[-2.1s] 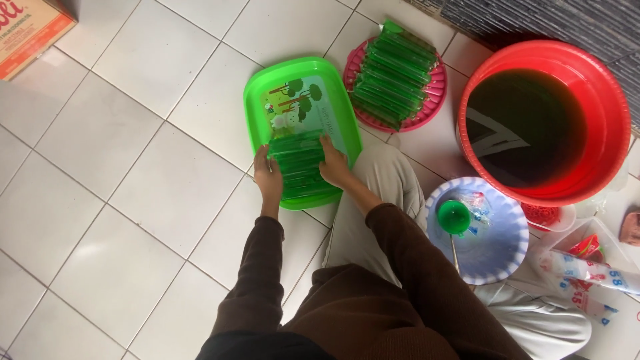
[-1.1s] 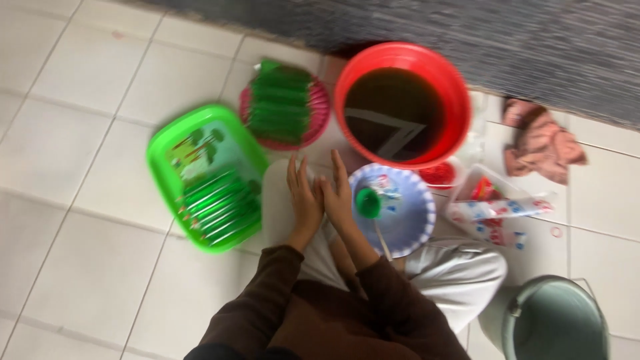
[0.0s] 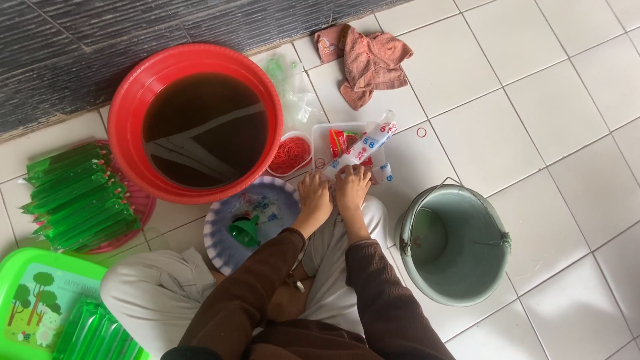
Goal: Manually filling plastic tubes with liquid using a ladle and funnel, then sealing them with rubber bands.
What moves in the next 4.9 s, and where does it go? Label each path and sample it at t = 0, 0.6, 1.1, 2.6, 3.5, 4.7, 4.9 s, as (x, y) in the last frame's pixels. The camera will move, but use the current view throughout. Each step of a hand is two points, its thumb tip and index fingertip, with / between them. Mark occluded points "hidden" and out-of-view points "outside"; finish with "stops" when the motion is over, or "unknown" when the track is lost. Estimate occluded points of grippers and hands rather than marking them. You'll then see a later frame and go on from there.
green plastic funnel: (244, 231) (244, 231) (244, 231) (241, 266) (226, 305) (135, 243) (146, 235)
metal ladle: (292, 279) (292, 279) (292, 279) (292, 279) (292, 279) (257, 172) (229, 160)
clear plastic tube: hidden (302, 204) (204, 264) (223, 284) hidden hidden hidden
left hand: (332, 189)/(327, 185) (284, 183)/(313, 182) (193, 255)/(212, 245) (227, 284)/(233, 271) (229, 294)/(193, 268) (154, 253)/(110, 251) (157, 246)/(121, 245)
right hand: (338, 176)/(343, 173) (310, 218)/(306, 217) (271, 243)/(263, 227) (244, 255)/(238, 255) (219, 300)/(204, 282) (286, 188)/(285, 180) (262, 165)/(253, 158)

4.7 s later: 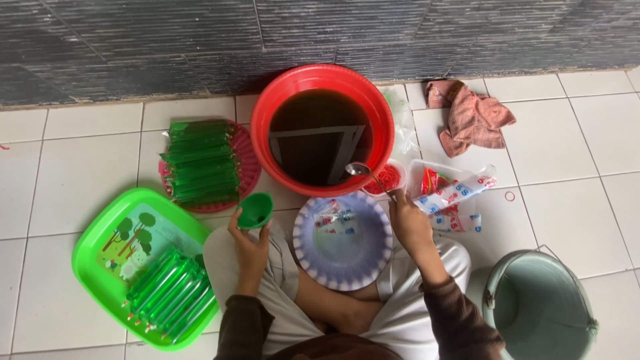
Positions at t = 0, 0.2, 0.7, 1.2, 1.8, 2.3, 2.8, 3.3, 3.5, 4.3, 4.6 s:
green plastic funnel: (255, 211) (259, 206) (264, 202) (265, 202) (300, 218) (331, 202) (340, 235) (339, 265) (342, 265) (331, 177) (334, 180)
metal ladle: (378, 183) (349, 168) (336, 121) (364, 166) (357, 173) (376, 192) (402, 227) (405, 260) (403, 241) (369, 126) (359, 126)
clear plastic tube: hidden hidden hidden hidden hidden (333, 224) (339, 262) (327, 287) (328, 290) hidden hidden
left hand: (268, 225)/(238, 211) (265, 221)/(243, 209) (269, 219)/(253, 205) (272, 217)/(255, 204) (304, 226)/(279, 196) (335, 210)/(289, 175) (343, 234)/(288, 196) (338, 253)/(272, 215) (341, 256)/(275, 207) (329, 188)/(299, 123) (329, 191)/(310, 132)
right hand: (391, 205)/(391, 198) (369, 180)/(361, 172) (336, 118)/(336, 112) (382, 164)/(378, 166) (370, 176)/(369, 172) (406, 204)/(396, 195) (434, 250)/(432, 228) (447, 287)/(450, 280) (442, 271)/(444, 264) (385, 146)/(380, 137) (377, 146)/(372, 136)

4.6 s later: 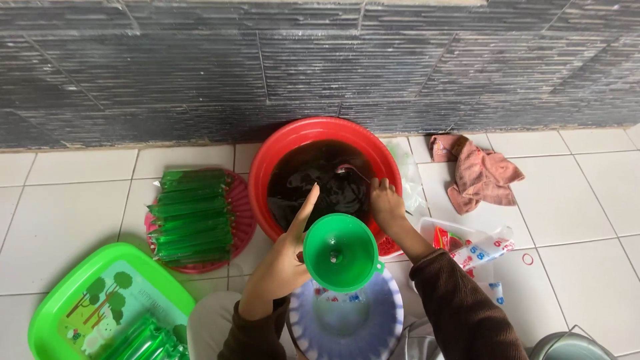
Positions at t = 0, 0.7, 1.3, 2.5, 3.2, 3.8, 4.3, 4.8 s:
green plastic funnel: (341, 252) (337, 283) (336, 291) (346, 269) (337, 282) (334, 282) (321, 296) (312, 258)
metal ladle: (362, 177) (379, 223) (384, 313) (376, 173) (375, 194) (380, 281) (384, 322) (373, 195)
clear plastic tube: hidden (332, 325) (337, 334) hidden hidden (332, 323) (332, 341) (323, 293)
left hand: (333, 259)/(313, 191) (334, 302)/(298, 243) (341, 314)/(290, 259) (347, 276)/(327, 206) (339, 294)/(310, 230) (342, 306)/(295, 256) (330, 309)/(277, 263) (325, 276)/(279, 239)
right hand: (381, 198)/(375, 187) (400, 228)/(398, 227) (433, 339)/(432, 323) (390, 199)/(389, 187) (395, 204)/(393, 203) (421, 296)/(416, 285) (428, 350)/(433, 338) (390, 210)/(395, 207)

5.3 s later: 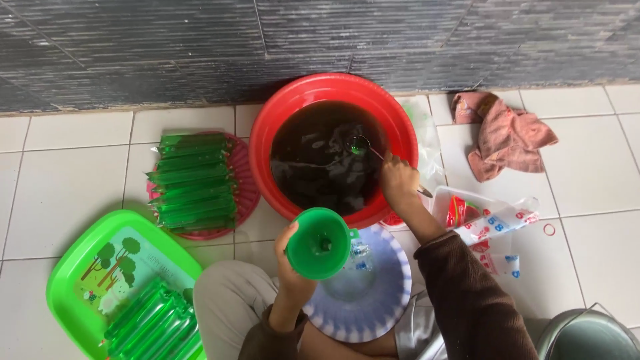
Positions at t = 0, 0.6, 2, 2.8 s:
green plastic funnel: (319, 243) (338, 268) (335, 286) (339, 262)
metal ladle: (378, 154) (388, 197) (409, 239) (380, 172)
left hand: (325, 254)/(293, 227) (330, 280)/(299, 244) (331, 295)/(301, 261) (338, 269)/(316, 241)
right hand: (393, 168)/(391, 154) (410, 203)/(409, 206) (439, 261)/(444, 256) (395, 183)/(396, 176)

